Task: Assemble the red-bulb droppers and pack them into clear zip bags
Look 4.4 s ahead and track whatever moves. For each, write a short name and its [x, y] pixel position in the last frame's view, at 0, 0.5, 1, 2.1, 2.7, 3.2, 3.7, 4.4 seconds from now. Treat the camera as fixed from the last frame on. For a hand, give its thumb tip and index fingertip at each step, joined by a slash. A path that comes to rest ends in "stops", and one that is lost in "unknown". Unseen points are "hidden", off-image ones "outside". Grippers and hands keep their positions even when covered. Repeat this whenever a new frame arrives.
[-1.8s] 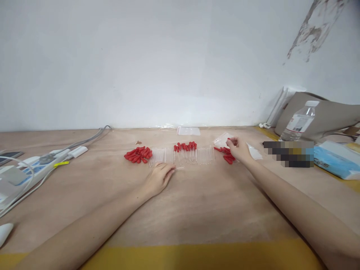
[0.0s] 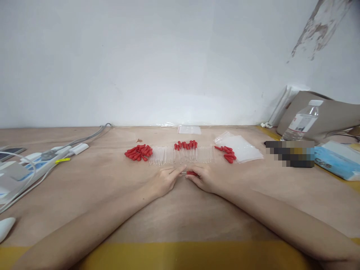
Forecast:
red rubber bulb: [191, 173] [197, 135] [196, 138] hidden hidden hidden hidden hidden
clear dropper tube: [181, 173] [192, 151] [196, 152] hidden hidden hidden hidden hidden
red rubber bulb: hidden hidden hidden [226, 148] [190, 166] [191, 170] [192, 171] [195, 158]
clear dropper tube: hidden hidden hidden [177, 164] [179, 167] [181, 170] [182, 171] [184, 163]
left hand: [180, 175]/[187, 166] [167, 157]/[165, 156] [174, 151]/[171, 149] [176, 168]/[178, 166] [178, 170]/[180, 168] [176, 172]/[182, 170] [179, 173]/[185, 170] [178, 168]/[179, 159]
right hand: [187, 176]/[184, 174] [193, 136]/[194, 137] [194, 138]/[195, 139] [224, 148]/[223, 143] [189, 168]/[185, 167] [189, 172]/[186, 172] [188, 173]/[186, 173] [192, 159]/[191, 158]

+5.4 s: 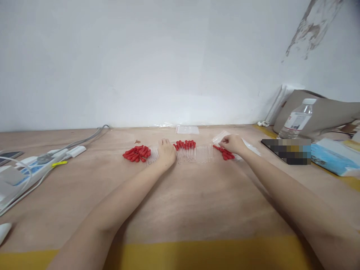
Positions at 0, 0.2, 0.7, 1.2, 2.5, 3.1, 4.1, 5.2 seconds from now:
red rubber bulb: [223, 142] [224, 145] [223, 143] [189, 166] [190, 171] [196, 136] hidden hidden
clear dropper tube: hidden hidden [174, 163] [177, 166] [179, 170] [192, 149] hidden hidden
red rubber bulb: hidden hidden hidden hidden hidden hidden [219, 143] [189, 167]
left hand: [172, 150]/[171, 151] [171, 149]/[168, 150] [170, 166]/[173, 163] [173, 168]/[177, 165] [176, 173]/[183, 171] [167, 156]/[165, 154] [170, 144]/[166, 144] [175, 170]/[178, 169]
right hand: [220, 143]/[222, 146] [219, 148]/[223, 148] [222, 144]/[226, 149] [188, 170]/[183, 167] [186, 173]/[183, 173] [193, 131]/[194, 134] [215, 145]/[219, 146] [189, 170]/[183, 169]

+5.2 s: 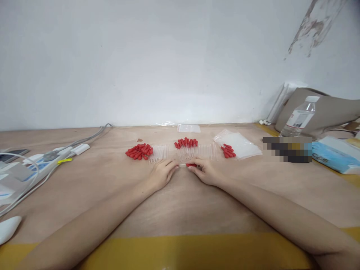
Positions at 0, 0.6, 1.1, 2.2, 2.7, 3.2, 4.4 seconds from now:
red rubber bulb: [191, 165] [192, 170] [190, 169] [174, 146] [174, 146] [174, 146] hidden
clear dropper tube: [179, 166] [182, 170] [180, 169] [173, 156] hidden hidden hidden
red rubber bulb: hidden hidden hidden [227, 141] [200, 152] [202, 150] [193, 165]
clear dropper tube: hidden hidden hidden hidden hidden [174, 154] [182, 165]
left hand: [177, 168]/[180, 166] [176, 172]/[183, 169] [180, 171]/[184, 170] [169, 149]/[166, 149] [173, 152]/[171, 153] [173, 156]/[174, 154] [177, 168]/[184, 166]
right hand: [190, 167]/[185, 166] [189, 172]/[188, 172] [186, 172]/[185, 173] [228, 141]/[229, 144] [201, 152]/[200, 152] [202, 153]/[200, 151] [192, 167]/[189, 167]

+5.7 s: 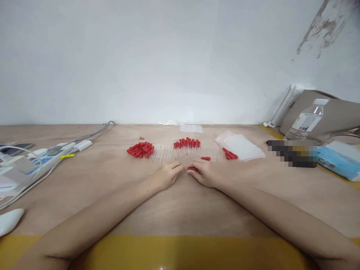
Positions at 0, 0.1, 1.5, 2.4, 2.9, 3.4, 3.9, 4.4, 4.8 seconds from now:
red rubber bulb: [192, 169] [191, 167] [175, 146] hidden hidden hidden hidden hidden hidden
clear dropper tube: [182, 168] [181, 167] [175, 155] hidden hidden hidden hidden hidden hidden
red rubber bulb: [206, 158] [206, 158] [207, 152] [197, 163] [196, 166] [194, 167] [175, 146] [180, 142] [171, 141]
clear dropper tube: hidden hidden hidden [185, 163] [185, 166] [184, 167] [177, 155] [181, 152] [171, 151]
left hand: [181, 171]/[186, 170] [181, 169]/[185, 167] [172, 148]/[168, 153] [174, 166]/[185, 163] [175, 167]/[185, 165] [177, 170]/[186, 167] [173, 151]/[175, 146] [181, 147]/[180, 145] [172, 145]/[170, 145]
right hand: [188, 171]/[186, 170] [189, 169]/[186, 166] [206, 153]/[204, 153] [195, 165]/[192, 165] [194, 169]/[192, 168] [192, 170]/[190, 169] [212, 146]/[213, 144] [226, 151]/[231, 154] [223, 155]/[228, 155]

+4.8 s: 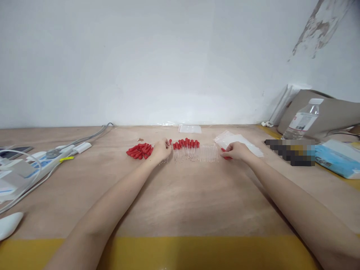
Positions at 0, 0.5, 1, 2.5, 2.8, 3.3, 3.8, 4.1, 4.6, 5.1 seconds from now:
red rubber bulb: [224, 149] [227, 146] [199, 158] [193, 167] [192, 170] [192, 170] [191, 168] [170, 145] stops
clear dropper tube: hidden hidden hidden [183, 167] [183, 170] [182, 170] [181, 169] [171, 154] stops
red rubber bulb: hidden hidden hidden hidden hidden hidden hidden hidden [224, 150] [224, 141]
left hand: [171, 146]/[170, 146] [168, 150]/[166, 151] [170, 143]/[168, 147] [176, 170]/[183, 167] [175, 170]/[183, 169] [181, 171]/[186, 170] [182, 169]/[186, 168] [169, 149]/[169, 152] [167, 150]/[164, 151] [169, 144]/[164, 148]
right hand: [222, 155]/[227, 155] [223, 146]/[226, 149] [198, 160]/[197, 159] [192, 168]/[189, 169] [191, 171]/[189, 171] [190, 172]/[186, 170] [189, 170]/[186, 169] [218, 144]/[219, 140] [223, 151]/[227, 155] [224, 143]/[226, 144]

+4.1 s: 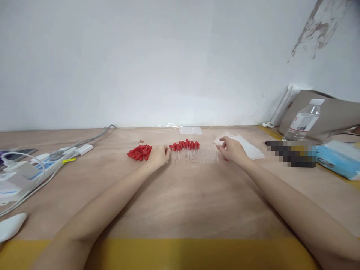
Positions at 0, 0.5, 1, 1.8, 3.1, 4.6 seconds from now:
red rubber bulb: hidden [224, 152] [224, 142] [191, 166] [191, 171] [169, 148]
left hand: [169, 150]/[170, 154] [167, 152]/[164, 152] [169, 146]/[164, 150] [173, 170]/[179, 165] [175, 173]/[186, 171] [169, 152]/[165, 153]
right hand: [218, 146]/[219, 141] [223, 152]/[227, 157] [224, 144]/[226, 145] [191, 169]/[187, 166] [186, 174]/[187, 174] [225, 155]/[226, 156]

